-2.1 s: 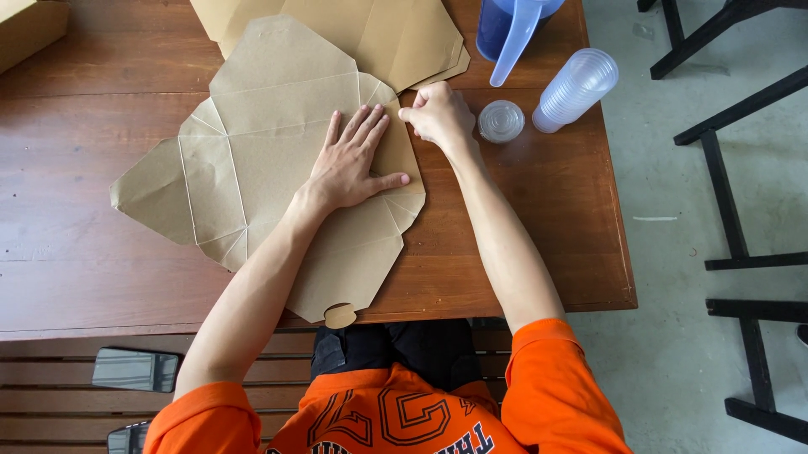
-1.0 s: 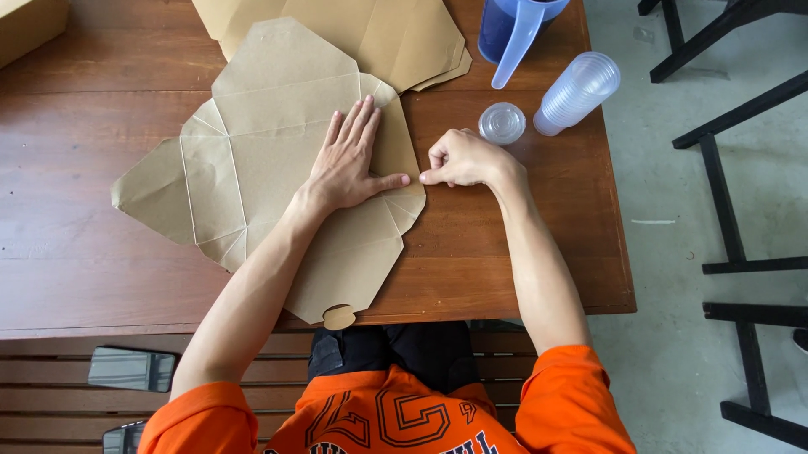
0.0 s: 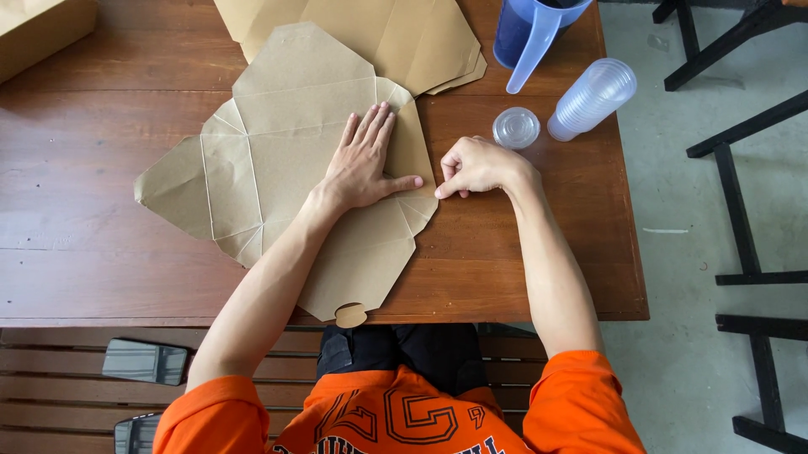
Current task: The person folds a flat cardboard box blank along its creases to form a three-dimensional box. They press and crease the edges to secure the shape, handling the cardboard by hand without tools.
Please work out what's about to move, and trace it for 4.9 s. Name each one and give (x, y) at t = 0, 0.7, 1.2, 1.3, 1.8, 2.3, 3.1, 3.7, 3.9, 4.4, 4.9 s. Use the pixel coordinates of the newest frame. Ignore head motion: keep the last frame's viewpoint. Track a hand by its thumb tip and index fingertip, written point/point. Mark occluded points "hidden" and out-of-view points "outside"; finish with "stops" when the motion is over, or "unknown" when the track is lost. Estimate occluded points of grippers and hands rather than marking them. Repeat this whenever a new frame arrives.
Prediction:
right hand: (440, 197)/(451, 195) (441, 197)/(451, 193) (439, 195)/(449, 191) (440, 194)/(448, 191) (439, 195)/(447, 191) (437, 189)/(446, 187) (436, 182)/(443, 181) (431, 172)/(441, 173) (428, 162)/(439, 165) (428, 145)/(439, 153) (425, 127)/(433, 135)

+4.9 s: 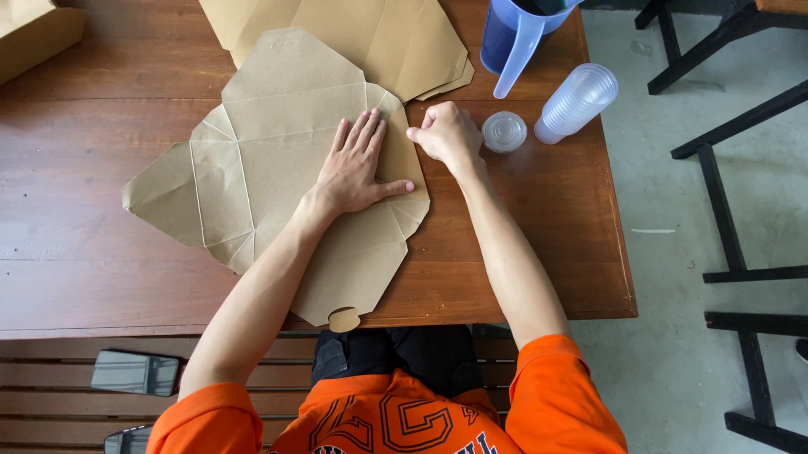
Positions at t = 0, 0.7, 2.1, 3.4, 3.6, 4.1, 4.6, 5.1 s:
right hand: (415, 132)/(423, 139) (410, 113)/(416, 121) (426, 188)/(439, 188) (432, 201)/(443, 200) (430, 200)/(443, 200) stops

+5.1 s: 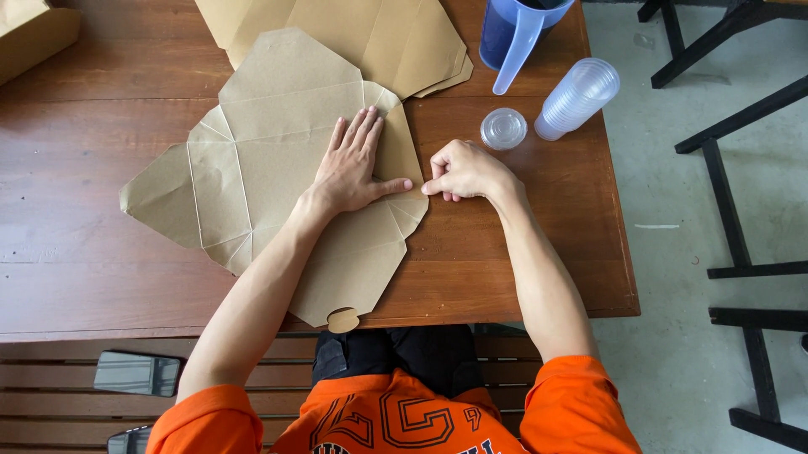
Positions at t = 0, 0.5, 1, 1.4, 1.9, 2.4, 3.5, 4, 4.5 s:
right hand: (427, 194)/(438, 195) (426, 184)/(435, 187) (428, 179)/(434, 181) (428, 179)/(433, 180) (421, 169)/(431, 174) (419, 158)/(429, 164) (407, 119)/(413, 124) (407, 110)/(412, 118) (407, 115)/(412, 130)

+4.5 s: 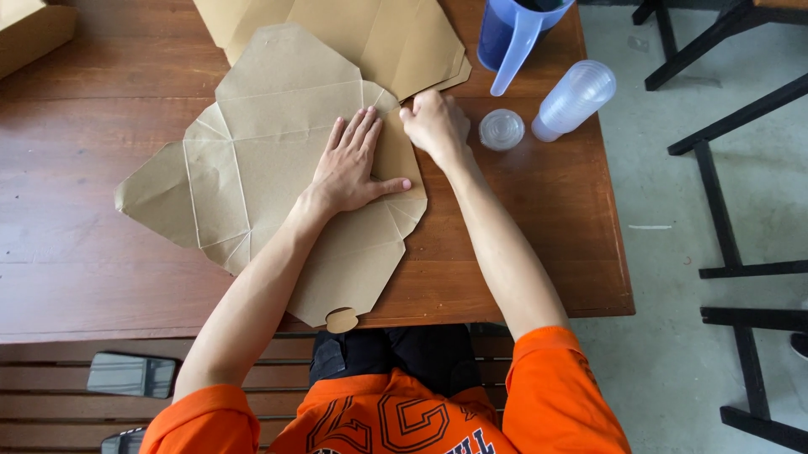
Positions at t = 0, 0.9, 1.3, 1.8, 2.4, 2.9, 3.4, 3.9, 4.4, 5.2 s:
right hand: (406, 114)/(412, 129) (431, 195)/(444, 198) (432, 201)/(443, 202) (428, 192)/(439, 195) (422, 173)/(433, 178) (418, 153)/(429, 163) (411, 132)/(421, 141) (408, 115)/(415, 126) (406, 106)/(413, 119) (411, 131)/(423, 147)

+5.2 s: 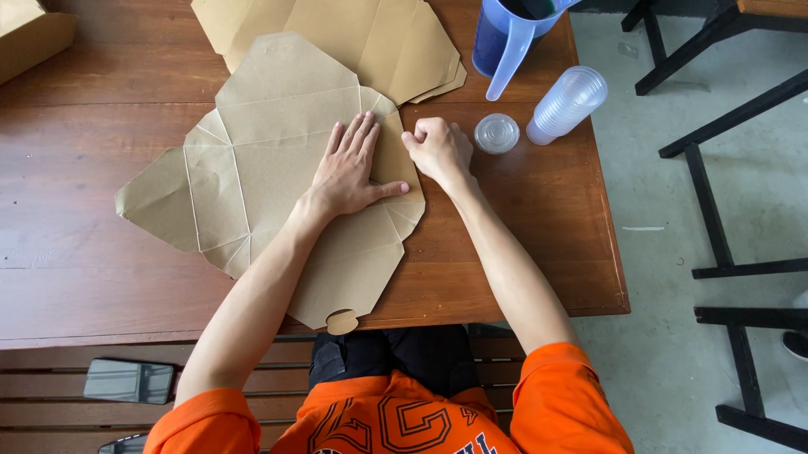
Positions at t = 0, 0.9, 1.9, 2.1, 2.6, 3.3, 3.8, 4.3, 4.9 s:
right hand: (407, 135)/(419, 150) (415, 171)/(429, 178) (426, 197)/(437, 198) (427, 202)/(440, 202) (427, 203)/(437, 202) (419, 177)/(424, 180) (411, 155)/(418, 161) (404, 136)/(410, 141) (401, 129)/(406, 133)

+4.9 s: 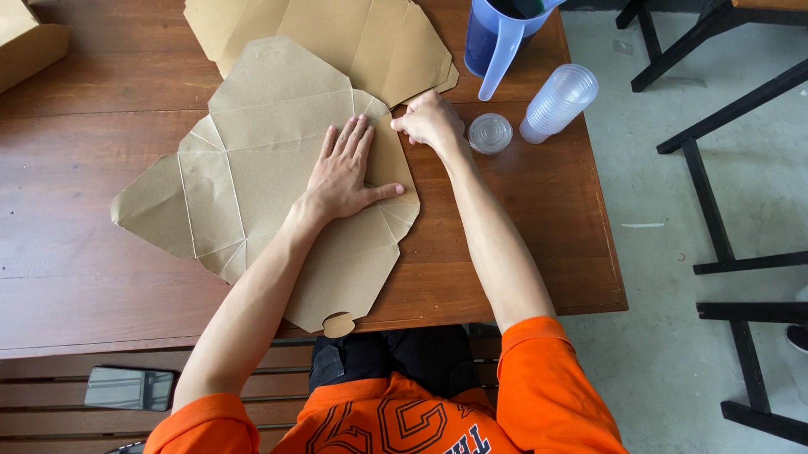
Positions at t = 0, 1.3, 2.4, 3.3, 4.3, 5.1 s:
creased brown cardboard box blank: (290, 182) (296, 183) (298, 182) (315, 168) stops
left hand: (408, 195)/(371, 130) (410, 191)/(369, 136) (358, 135)/(348, 133) (347, 130)/(335, 113) (361, 146)/(332, 110) (392, 195)/(376, 141)
right hand: (397, 130)/(403, 135) (405, 135)/(414, 147) (420, 106)/(376, 125) (379, 136)/(390, 129) (388, 164)/(404, 134) (395, 188)/(391, 154)

